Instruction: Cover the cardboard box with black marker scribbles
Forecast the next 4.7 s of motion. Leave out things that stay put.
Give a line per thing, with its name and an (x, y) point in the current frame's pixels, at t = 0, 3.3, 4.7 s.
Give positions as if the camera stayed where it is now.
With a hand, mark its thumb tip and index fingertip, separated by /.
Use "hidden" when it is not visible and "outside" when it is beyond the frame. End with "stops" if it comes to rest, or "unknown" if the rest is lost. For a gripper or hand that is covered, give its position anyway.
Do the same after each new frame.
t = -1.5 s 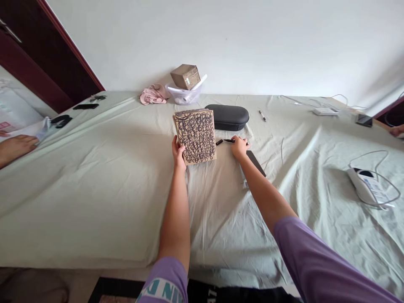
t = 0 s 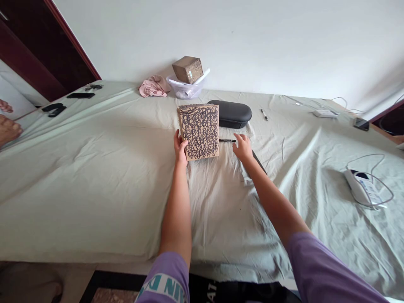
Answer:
cardboard box with black scribbles: (199, 131) hidden (234, 197)
black marker: (230, 141) hidden (268, 172)
black smartphone: (258, 165) (259, 230) hidden
right hand: (235, 145)/(235, 134) (268, 202)/(248, 190) (275, 257)/(286, 181)

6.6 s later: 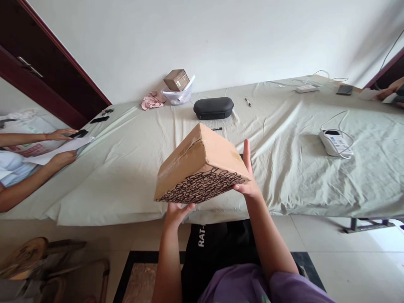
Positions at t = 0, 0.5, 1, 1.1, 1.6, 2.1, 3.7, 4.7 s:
cardboard box with black scribbles: (202, 166) (210, 187) (212, 188) (216, 190) (210, 179) (206, 172) (192, 166) (181, 157)
right hand: (232, 187)/(248, 140) (232, 221)/(248, 142) (264, 160)/(230, 148) (241, 167)/(225, 153) (230, 199)/(227, 152) (222, 195)/(235, 146) unknown

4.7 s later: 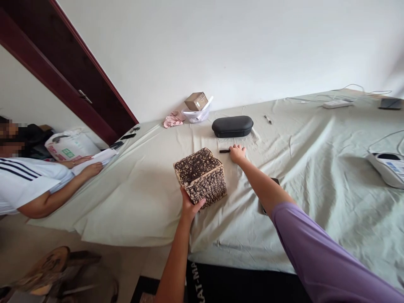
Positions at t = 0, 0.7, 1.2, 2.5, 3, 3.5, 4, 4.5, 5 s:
cardboard box with black scribbles: (201, 178) (198, 178) (200, 173) (229, 128) (227, 124) (226, 120) (203, 140) (207, 144) (206, 144)
black marker: (229, 151) (237, 158) (250, 138) (252, 148) (249, 148) (255, 139) (256, 139) (242, 159) (239, 159)
left hand: (204, 197)/(187, 181) (204, 198)/(185, 181) (201, 187)/(185, 172) (220, 129)/(212, 129) unknown
right hand: (232, 152)/(229, 150) (242, 160)/(239, 160) (248, 139)/(246, 130) (238, 156)/(236, 155) (238, 157)/(239, 161) (243, 142)/(244, 140) (255, 139)/(249, 136) (251, 164)/(247, 163) (247, 164)/(243, 163)

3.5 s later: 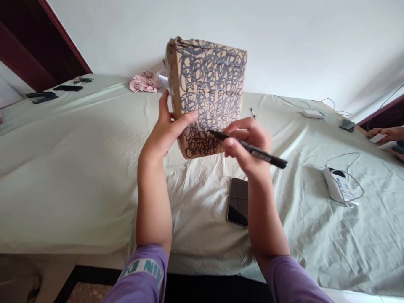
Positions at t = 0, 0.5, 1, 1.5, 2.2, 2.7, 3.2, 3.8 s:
cardboard box with black scribbles: (207, 97) (175, 120) (180, 126) (179, 126) (181, 125) (220, 97) (229, 119) (254, 129)
black marker: (249, 148) (241, 136) (217, 154) (214, 153) (216, 153) (220, 154) stops
left hand: (189, 118)/(171, 89) (171, 134)/(151, 114) (171, 136)/(165, 124) (169, 136)/(164, 124) (169, 133)/(168, 124) (189, 138)/(190, 109) unknown
right hand: (222, 137)/(225, 135) (238, 134)/(232, 128) (226, 159)/(222, 157) (221, 159)/(218, 156) (208, 150)/(212, 140) (232, 137)/(245, 108) (270, 167)/(281, 92) (329, 125)/(311, 95)

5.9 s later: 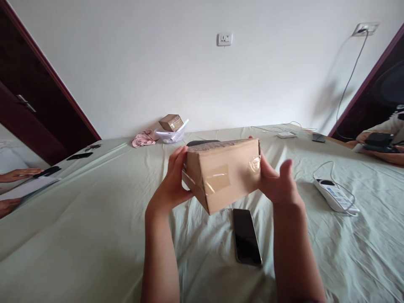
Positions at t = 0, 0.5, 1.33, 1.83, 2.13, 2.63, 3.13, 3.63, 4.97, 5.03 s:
cardboard box with black scribbles: (222, 173) (232, 158) (232, 159) (230, 159) (229, 160) (228, 160) (228, 160) (228, 161) (220, 154) (219, 153)
left hand: (203, 191)/(186, 146) (196, 169)/(195, 148) unknown
right hand: (283, 163)/(241, 145) (269, 160)/(256, 137) (233, 194)/(233, 187) (233, 191)/(233, 185) (232, 192)/(231, 184) (231, 191)/(229, 183) stops

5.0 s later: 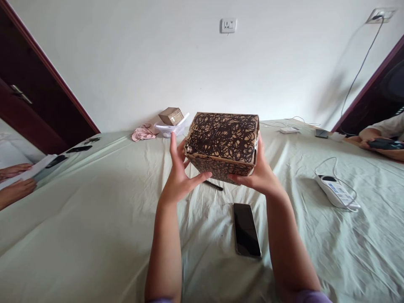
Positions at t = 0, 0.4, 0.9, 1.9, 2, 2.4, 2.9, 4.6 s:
cardboard box with black scribbles: (222, 146) (218, 142) (213, 163) (226, 153) (222, 154) (216, 148) (207, 165) (226, 152)
left hand: (213, 173)/(174, 130) (241, 181)/(186, 133) (195, 157)/(173, 137) unknown
right hand: (226, 174)/(254, 126) (218, 168)/(251, 128) (227, 172)/(234, 134) (227, 189)/(224, 176) (227, 188)/(222, 166) (220, 171)/(246, 128) (236, 159)/(240, 132) (234, 181)/(242, 136)

